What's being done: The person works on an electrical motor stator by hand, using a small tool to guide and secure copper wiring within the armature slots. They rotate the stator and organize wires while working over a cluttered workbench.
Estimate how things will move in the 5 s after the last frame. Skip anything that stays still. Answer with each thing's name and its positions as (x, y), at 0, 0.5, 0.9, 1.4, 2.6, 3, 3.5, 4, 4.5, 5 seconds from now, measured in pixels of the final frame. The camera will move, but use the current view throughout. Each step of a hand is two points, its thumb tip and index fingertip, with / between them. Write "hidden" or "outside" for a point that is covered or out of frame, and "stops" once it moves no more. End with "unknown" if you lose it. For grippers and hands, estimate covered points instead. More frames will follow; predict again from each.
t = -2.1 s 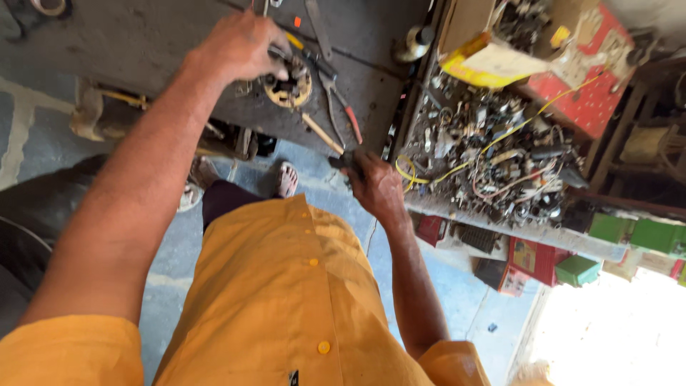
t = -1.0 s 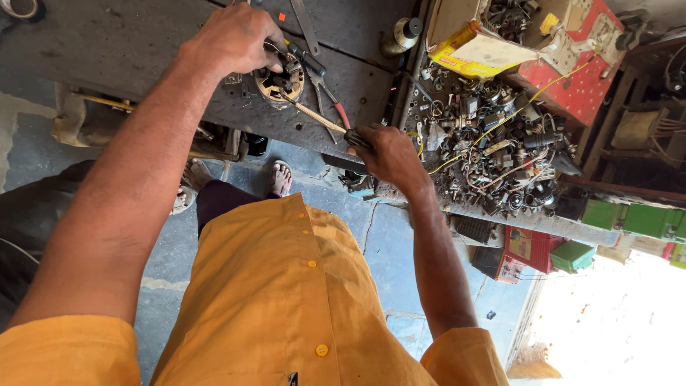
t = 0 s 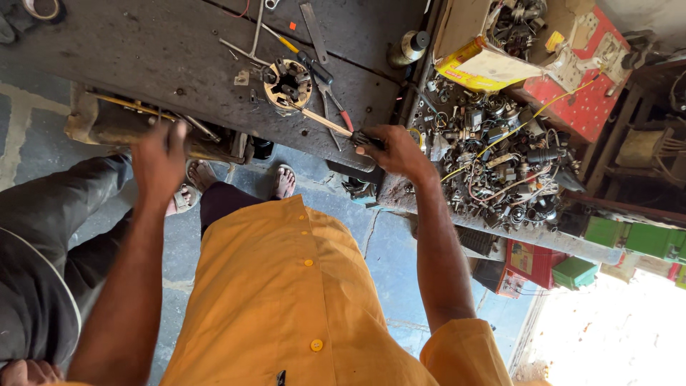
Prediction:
soldering iron with black handle: (343, 132) (341, 134) (336, 133) (338, 149) (322, 155) (325, 156) (329, 153) (331, 155) (323, 187) (330, 179)
coil of silver solder wire: hidden hidden (272, 133) hidden hidden (252, 145) (238, 151) hidden hidden hidden
left hand: (182, 125)/(179, 136) (242, 125)/(237, 111) (263, 113)/(261, 82) (277, 95)/(286, 71) (254, 113)/(258, 109) (255, 113)/(256, 112) (232, 120)/(233, 118) (205, 162)/(205, 158) (180, 217)/(180, 214) (184, 249)/(183, 247)
right hand: (359, 152)/(360, 134) (357, 150)/(357, 140) (347, 155)/(352, 141) (342, 169)/(348, 153) (320, 175)/(332, 171) (323, 175)/(334, 168) (328, 172)/(341, 167) (333, 173)/(345, 161) (324, 212)/(331, 201) (331, 198)/(344, 187)

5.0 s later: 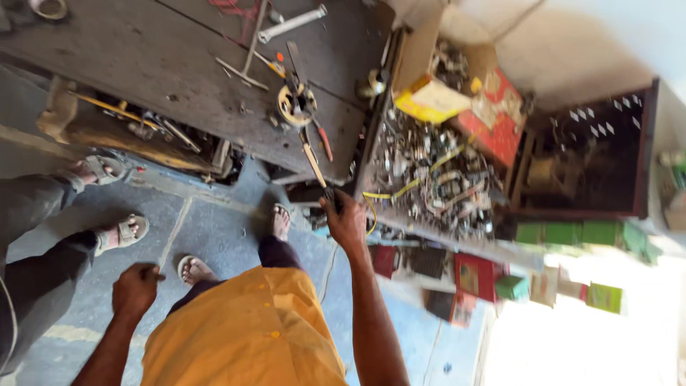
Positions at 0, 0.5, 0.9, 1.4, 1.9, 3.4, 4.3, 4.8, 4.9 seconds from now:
soldering iron with black handle: (322, 182) (320, 169) (324, 108) (315, 103) (316, 133) (325, 165) (305, 163) (304, 158) (302, 158)
round motor stator: (296, 104) (296, 104) (296, 104) (296, 104) (296, 104) (296, 104) (280, 99) (265, 102) (265, 102)
left hand: (159, 265)/(155, 265) (212, 308)/(195, 304) (272, 294)/(256, 301) (253, 291)/(249, 292) (151, 246)/(144, 256) (271, 93)/(275, 75) (263, 99)/(285, 76) (241, 92)/(239, 63) (231, 98)/(226, 75)
right hand: (323, 197)/(332, 191) (333, 185)/(335, 174) (335, 130)/(336, 126) (324, 126)/(328, 123) (322, 154)/(322, 143) (323, 184)/(334, 184) (306, 181)/(317, 178) (305, 175)/(314, 171) (304, 174)/(313, 170)

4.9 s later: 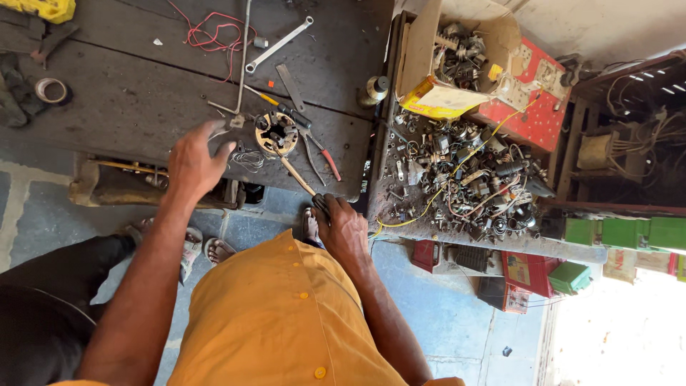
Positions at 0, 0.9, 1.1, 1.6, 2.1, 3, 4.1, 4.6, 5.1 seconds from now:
soldering iron with black handle: (311, 192) (313, 182) (312, 184) (312, 182) (310, 182) (333, 187) (321, 186) (316, 187) (313, 190)
left hand: (233, 145)/(224, 122) (238, 157)/(240, 138) (238, 155)/(243, 136) (237, 153)/(237, 134) (238, 150)/(238, 130) (133, 204)/(131, 196) outside outside outside
right hand: (314, 209)/(324, 202) (325, 199)/(332, 189) (320, 200)/(326, 188) (319, 200)/(325, 187) (317, 201)/(325, 192) (332, 202)/(340, 197) (326, 206)/(334, 197) (319, 205)/(328, 196) (316, 208)/(327, 203)

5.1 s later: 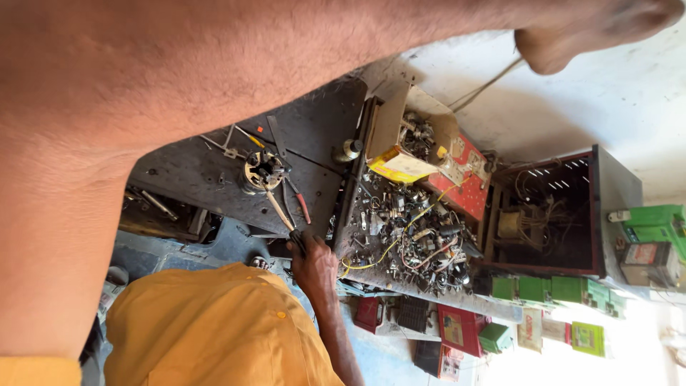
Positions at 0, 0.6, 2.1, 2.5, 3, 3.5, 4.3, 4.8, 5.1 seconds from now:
left hand: (450, 86)/(472, 69) (431, 72)/(439, 52) (444, 98)/(431, 81) (423, 95)/(404, 84) (210, 136)/(199, 117) (175, 251)/(163, 233) (133, 295)/(123, 277) (135, 293)/(123, 287) (138, 294)/(126, 284)

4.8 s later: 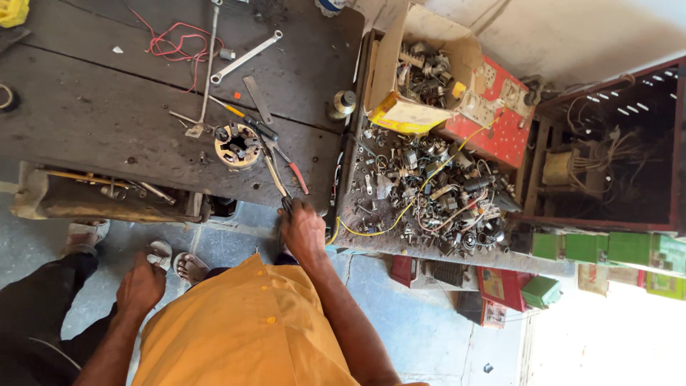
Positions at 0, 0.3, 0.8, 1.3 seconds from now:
soldering iron with black handle: (283, 192) (290, 198) (287, 211) (272, 202)
left hand: (158, 266)/(148, 261) (161, 266)/(150, 258) (174, 238)/(173, 235) (168, 254)/(167, 247)
right hand: (281, 210)/(292, 209) (289, 216)/(301, 214) (289, 231)/(302, 225) (274, 221)/(288, 219)

